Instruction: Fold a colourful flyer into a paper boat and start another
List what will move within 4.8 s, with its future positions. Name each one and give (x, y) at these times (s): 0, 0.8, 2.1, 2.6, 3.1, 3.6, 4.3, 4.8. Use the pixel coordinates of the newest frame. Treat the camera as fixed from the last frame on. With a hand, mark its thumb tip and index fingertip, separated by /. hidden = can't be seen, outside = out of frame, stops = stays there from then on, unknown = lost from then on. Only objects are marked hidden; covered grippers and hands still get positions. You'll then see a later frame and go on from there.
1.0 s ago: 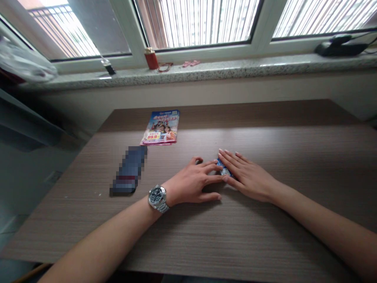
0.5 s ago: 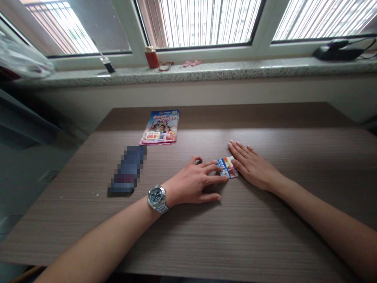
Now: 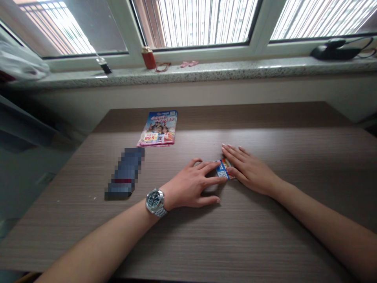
folded colourful flyer: (225, 170) (222, 170) (222, 167) (220, 163) (219, 167) (218, 170) stops
left hand: (221, 201)/(229, 180) (221, 201)/(228, 179) (221, 201)/(226, 181) (221, 191)/(226, 173) (215, 180)/(218, 168) (214, 177)/(216, 172) (212, 174)/(212, 172) (211, 172)/(208, 171)
right hand: (228, 170)/(221, 150) (222, 179)/(215, 156) (223, 171)/(220, 150) (232, 171)/(221, 157) (230, 177)/(220, 170) (230, 178)/(219, 172) (228, 173)/(223, 172) (230, 170)/(225, 169)

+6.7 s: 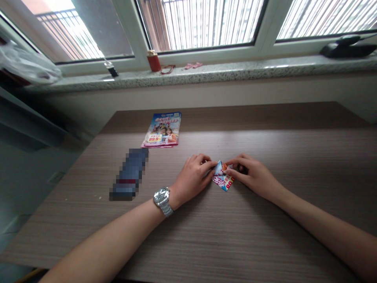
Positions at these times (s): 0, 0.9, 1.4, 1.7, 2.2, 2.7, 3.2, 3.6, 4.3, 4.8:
left hand: (214, 172)/(219, 165) (215, 171)/(222, 166) (221, 175)/(223, 168) (219, 170)/(218, 171) (217, 168)/(216, 173) (220, 171)/(220, 169) (218, 171)/(218, 172) (220, 173)/(223, 170) (220, 172)/(222, 170) (217, 167)/(217, 171)
right hand: (228, 171)/(224, 166) (228, 173)/(227, 167) (231, 170)/(231, 172) (234, 168)/(235, 169) (233, 169)/(234, 171) (233, 169)/(233, 172) (232, 170)/(232, 173) (230, 172)/(230, 173) (229, 173)/(228, 177) (232, 170)/(231, 173)

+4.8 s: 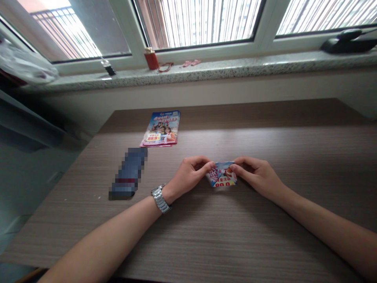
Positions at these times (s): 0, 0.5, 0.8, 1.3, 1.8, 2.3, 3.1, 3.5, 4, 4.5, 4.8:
folded colourful flyer: (222, 175) (223, 176) (222, 178) (220, 175) (218, 183) (218, 180) (224, 180) (224, 182) (225, 178) stops
left hand: (216, 165)/(216, 170) (214, 165)/(215, 170) (220, 173)/(219, 175) (219, 169)/(218, 171) (221, 170)/(221, 171) (216, 166)/(215, 167) (219, 171)/(220, 170) (219, 171)/(219, 172) (218, 169)/(218, 169) stops
right hand: (231, 168)/(230, 171) (231, 168)/(230, 172) (229, 171)/(229, 174) (228, 176)/(222, 170) (226, 182)/(220, 179) (227, 178)/(224, 174) (229, 175)/(225, 173) (229, 177)/(225, 174) (231, 173)/(226, 171) (232, 172)/(226, 172) (234, 172)/(229, 167)

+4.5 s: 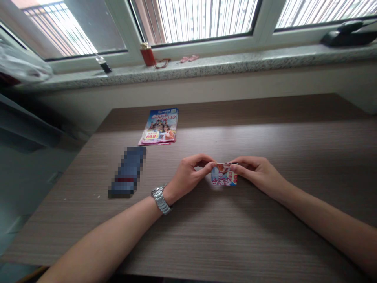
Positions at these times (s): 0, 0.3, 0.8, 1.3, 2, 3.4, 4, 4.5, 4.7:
right hand: (230, 169)/(224, 169) (232, 168)/(227, 163) (235, 170)/(235, 171) (234, 170)/(230, 169) (233, 167)/(235, 172) (230, 172)/(227, 171) (230, 172)/(229, 175) (230, 171)/(229, 172) (230, 171)/(228, 172)

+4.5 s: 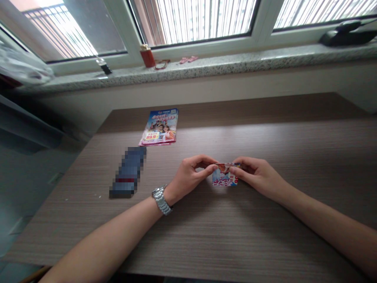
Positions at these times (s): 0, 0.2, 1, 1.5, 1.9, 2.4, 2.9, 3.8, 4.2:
left hand: (218, 169)/(218, 166) (218, 168)/(218, 166) (217, 166)/(216, 167) (219, 169)/(220, 170) (220, 168)/(220, 166) (222, 175)/(219, 177) (222, 177)/(217, 180) (217, 168)/(218, 160) (216, 168)/(218, 160)
right hand: (230, 170)/(229, 172) (230, 171)/(227, 172) (233, 168)/(226, 175) (226, 180)/(227, 182) (225, 175)/(228, 181) (228, 172)/(227, 179) (232, 175)/(228, 183) (232, 168)/(229, 169) (232, 167)/(230, 171)

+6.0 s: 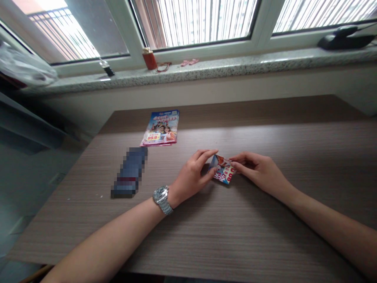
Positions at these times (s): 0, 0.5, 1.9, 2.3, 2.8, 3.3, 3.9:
left hand: (216, 170)/(220, 154) (221, 181)/(227, 163) (216, 184)/(221, 165) (217, 185)/(222, 166) (217, 184)/(222, 166) (216, 184)/(222, 166) (211, 185)/(219, 167)
right hand: (232, 165)/(228, 163) (233, 161)/(229, 158) (226, 173)/(221, 152) (230, 172)/(226, 149) (224, 178)/(216, 158) (226, 173)/(216, 156) (226, 178)/(218, 157)

